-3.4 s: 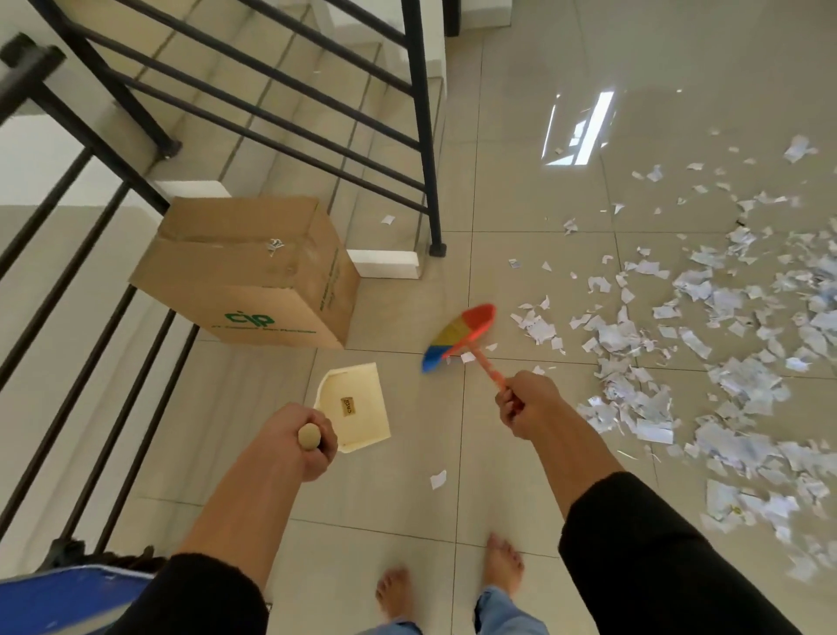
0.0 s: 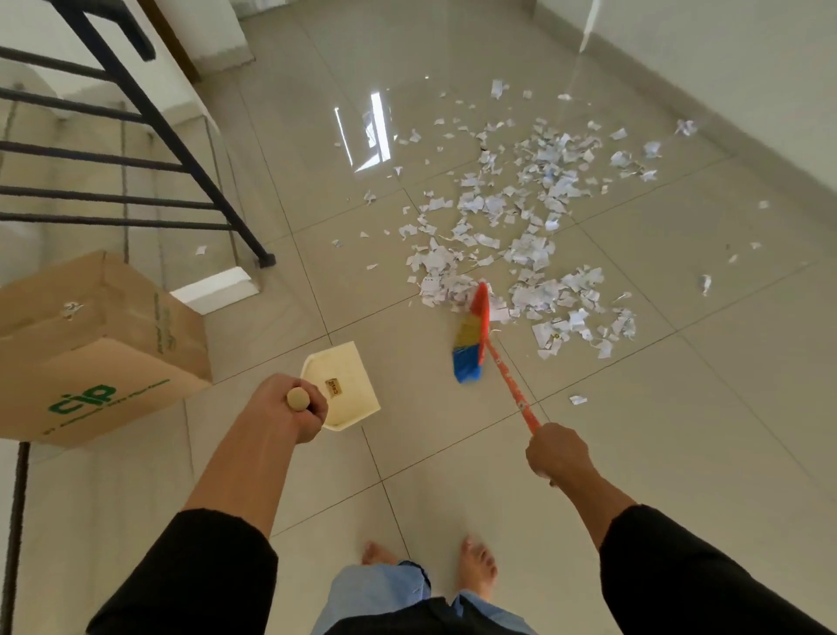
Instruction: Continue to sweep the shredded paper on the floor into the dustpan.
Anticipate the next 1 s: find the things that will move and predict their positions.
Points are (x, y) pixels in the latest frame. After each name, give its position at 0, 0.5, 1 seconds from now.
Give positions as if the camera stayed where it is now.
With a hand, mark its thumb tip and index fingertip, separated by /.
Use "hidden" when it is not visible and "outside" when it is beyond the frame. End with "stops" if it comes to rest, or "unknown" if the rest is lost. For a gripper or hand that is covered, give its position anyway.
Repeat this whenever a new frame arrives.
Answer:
orange broom with multicolored bristles: (489, 346) (647, 357) (565, 258)
cream long-handled dustpan: (337, 386) (442, 296) (447, 215)
bunch of shredded white paper: (556, 301) (556, 301) (533, 199)
left hand: (294, 370)/(283, 358) (405, 310)/(406, 297) (433, 200)/(438, 186)
right hand: (541, 442)/(542, 448) (590, 464)/(585, 472) (557, 322)/(549, 320)

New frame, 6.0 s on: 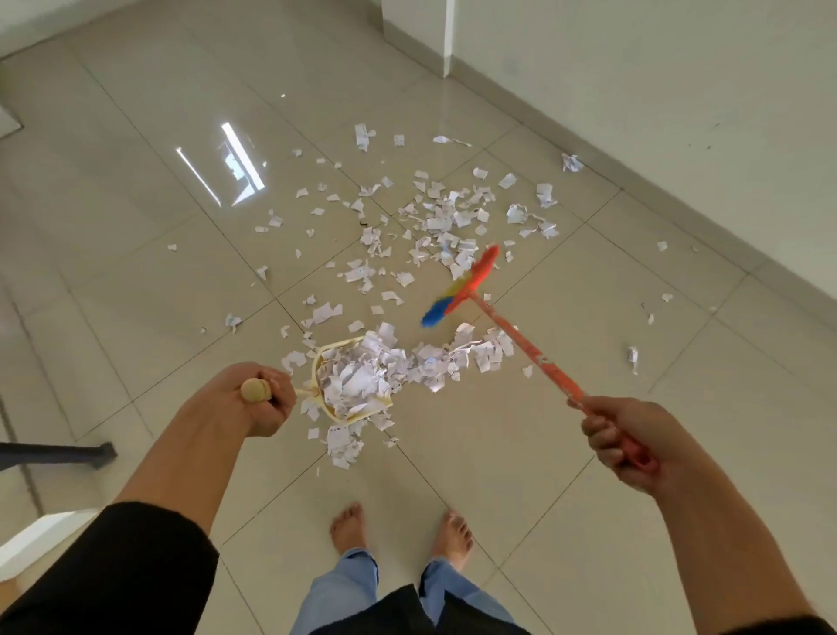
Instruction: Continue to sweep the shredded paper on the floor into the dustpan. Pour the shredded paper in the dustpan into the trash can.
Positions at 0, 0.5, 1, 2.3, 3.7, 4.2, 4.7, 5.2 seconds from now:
orange broom with multicolored bristles: (481, 304) (477, 379) (404, 409) (359, 370) outside hidden hidden hidden
cream long-handled dustpan: hidden hidden hidden (270, 390) outside hidden hidden hidden
bunch of shredded white paper: (373, 369) (369, 383) (329, 396) (278, 384) outside hidden hidden hidden
right hand: (581, 404)/(573, 408) (555, 457)/(557, 461) (456, 512)/(457, 515) (401, 528)/(403, 512) outside unknown

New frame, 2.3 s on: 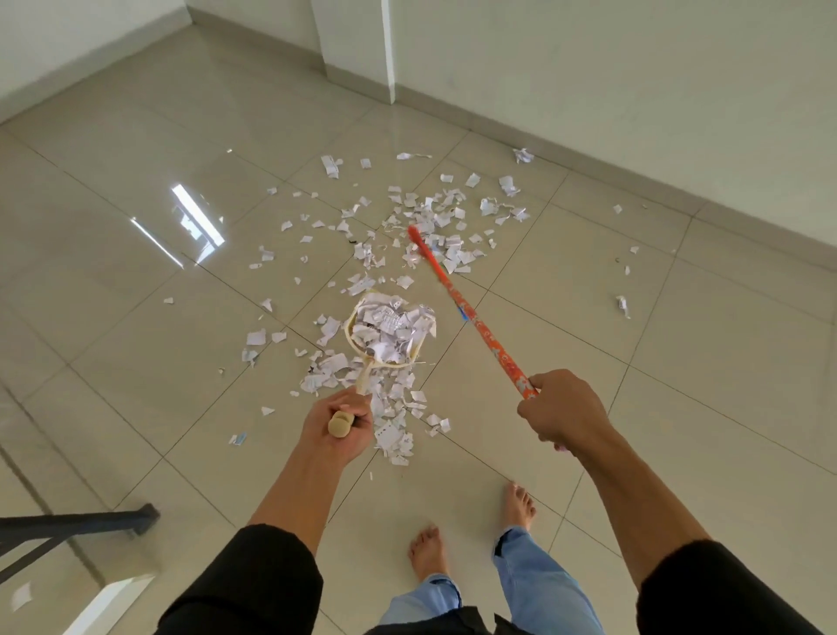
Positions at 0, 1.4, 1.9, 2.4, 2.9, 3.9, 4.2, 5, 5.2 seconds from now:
orange broom with multicolored bristles: (458, 299) outside outside hidden hidden hidden hidden hidden hidden
cream long-handled dustpan: (385, 335) outside outside hidden hidden hidden hidden hidden hidden
bunch of shredded white paper: (390, 329) outside outside outside outside hidden hidden hidden hidden
left hand: (359, 397)/(371, 393) outside outside unknown
right hand: (531, 408)/(525, 402) outside outside unknown

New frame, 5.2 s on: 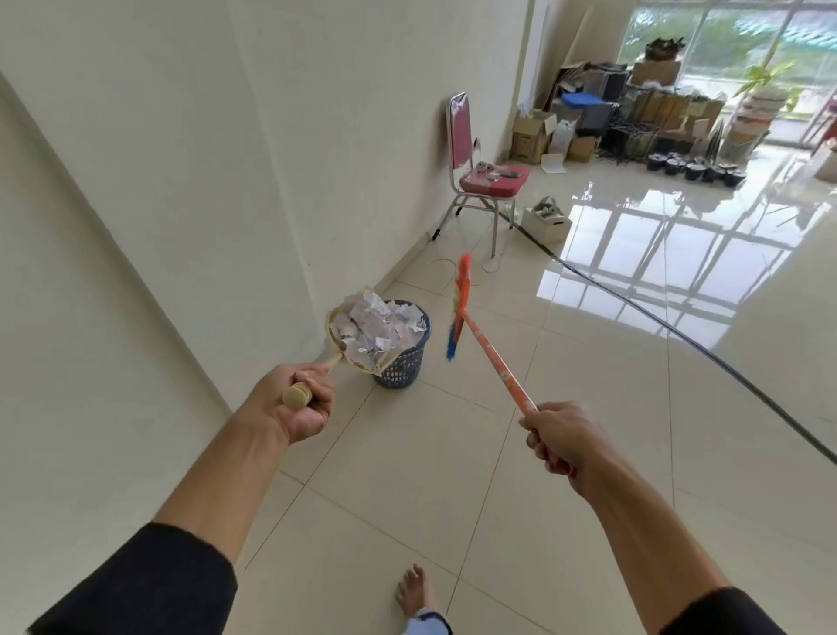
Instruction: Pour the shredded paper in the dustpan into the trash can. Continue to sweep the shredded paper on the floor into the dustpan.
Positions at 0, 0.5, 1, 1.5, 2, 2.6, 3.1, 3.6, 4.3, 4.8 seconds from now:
orange broom with multicolored bristles: (471, 325) (460, 232) (491, 221) (526, 228) (529, 233) (525, 227) (541, 213) (535, 219) outside hidden
cream long-handled dustpan: (366, 338) (394, 260) (428, 262) (453, 253) (459, 231) (452, 217) (454, 215) (434, 242) outside hidden
bunch of shredded white paper: (371, 330) (389, 321) (392, 332) (393, 330) (390, 328) (390, 328) (390, 328) (390, 328) (390, 328) hidden
left hand: (330, 373)/(326, 367) (376, 328)/(377, 321) (433, 334)/(429, 342) (459, 324)/(452, 330) (457, 305)/(451, 308) (451, 286)/(443, 290) (450, 281)/(451, 283) (433, 323)/(442, 318) outside unknown
right hand: (528, 427)/(521, 427) (507, 297)/(501, 298) (539, 272)/(533, 273) (566, 275)/(564, 275) (569, 278)/(566, 279) (576, 264)/(570, 270) (597, 247)/(592, 255) (596, 265)/(588, 272) outside unknown

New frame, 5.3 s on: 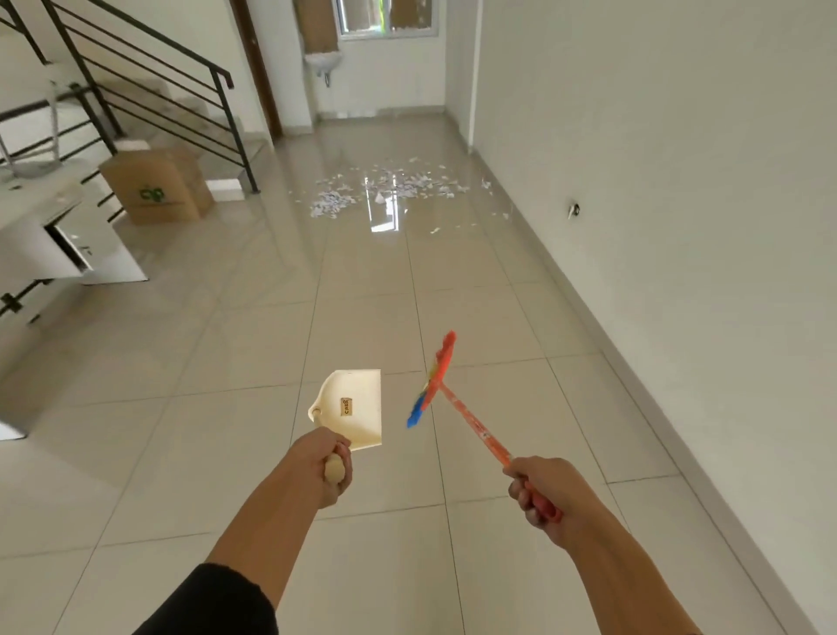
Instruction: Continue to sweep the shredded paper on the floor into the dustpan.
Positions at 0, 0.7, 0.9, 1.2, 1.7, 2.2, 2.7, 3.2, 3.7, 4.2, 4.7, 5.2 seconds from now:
orange broom with multicolored bristles: (446, 390) (417, 188) (415, 169) (439, 148) (441, 141) (427, 124) (457, 124) (469, 118) (477, 118) (480, 120) (477, 127) (471, 130)
cream long-handled dustpan: (348, 407) (379, 195) (379, 172) (397, 144) (409, 120) (411, 115) (428, 105) (431, 110) (436, 109) (450, 108) (452, 104) (446, 101)
left hand: (350, 456)/(349, 444) (370, 216)/(368, 214) (374, 189)/(373, 187) (391, 156)/(391, 153) (405, 130)/(404, 128) (408, 120)/(408, 120) (423, 112)/(423, 109) (428, 115)/(428, 115) (432, 114)/(432, 114) (445, 113)/(445, 113) (444, 109)/(444, 106) (440, 108)/(441, 106)
right hand: (511, 481)/(505, 483) (438, 213)/(435, 215) (433, 189)/(431, 192) (446, 166)/(443, 165) (449, 147)/(446, 146) (435, 140)/(434, 139) (456, 135)/(456, 137) (465, 132)/(464, 132) (471, 134)/(470, 138) (483, 137)/(482, 139) (473, 134)/(474, 136) (462, 134)/(462, 137)

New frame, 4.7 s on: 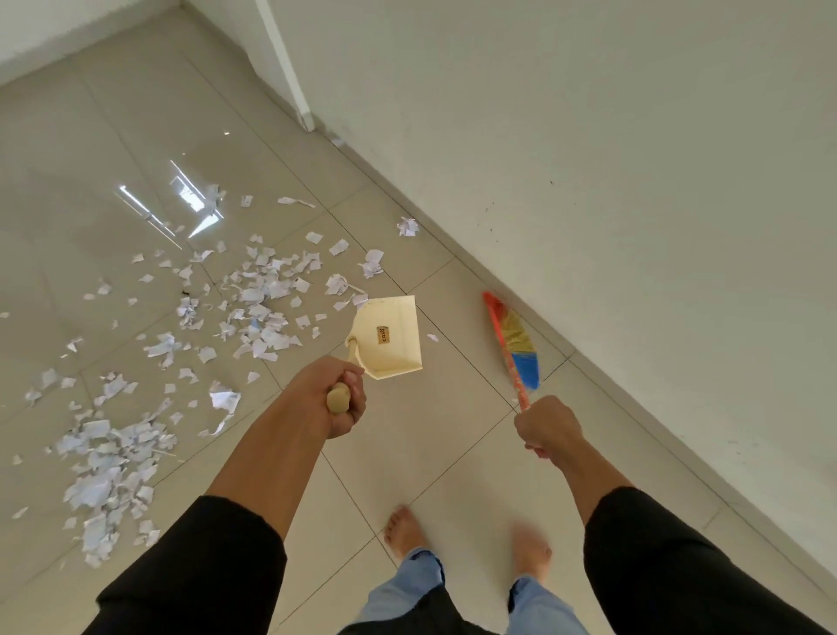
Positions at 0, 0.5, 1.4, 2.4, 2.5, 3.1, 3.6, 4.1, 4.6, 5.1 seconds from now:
orange broom with multicolored bristles: (511, 356) (503, 391) (382, 305) (291, 223) (310, 191) (287, 148) (207, 168) (252, 82) (171, 82) (150, 45)
cream long-handled dustpan: (385, 336) (333, 309) (240, 315) (199, 219) (197, 198) (189, 143) (137, 110) (115, 48) (92, 41) (37, 44)
scraps of shredded white paper: (259, 299) (259, 299) (259, 299) (238, 223) (279, 300) (279, 300) (154, 171) (149, 118) (146, 96) (95, 90)
left hand: (363, 380)/(361, 373) (331, 357)/(332, 348) (244, 362)/(242, 353) (215, 259)/(210, 253) (215, 240)/(210, 233) (195, 172)/(195, 167) (144, 134)/(141, 130) (121, 78)/(113, 72) (96, 55)/(85, 46) (33, 61)/(29, 61)
right hand: (531, 423)/(535, 424) (509, 465)/(506, 466) (420, 373)/(421, 378) (380, 263)/(377, 269) (382, 233)/(381, 240) (350, 167)/(354, 174) (278, 170)/(284, 180) (272, 99)/(281, 104) (237, 54)/(244, 64) (175, 60)/(181, 60)

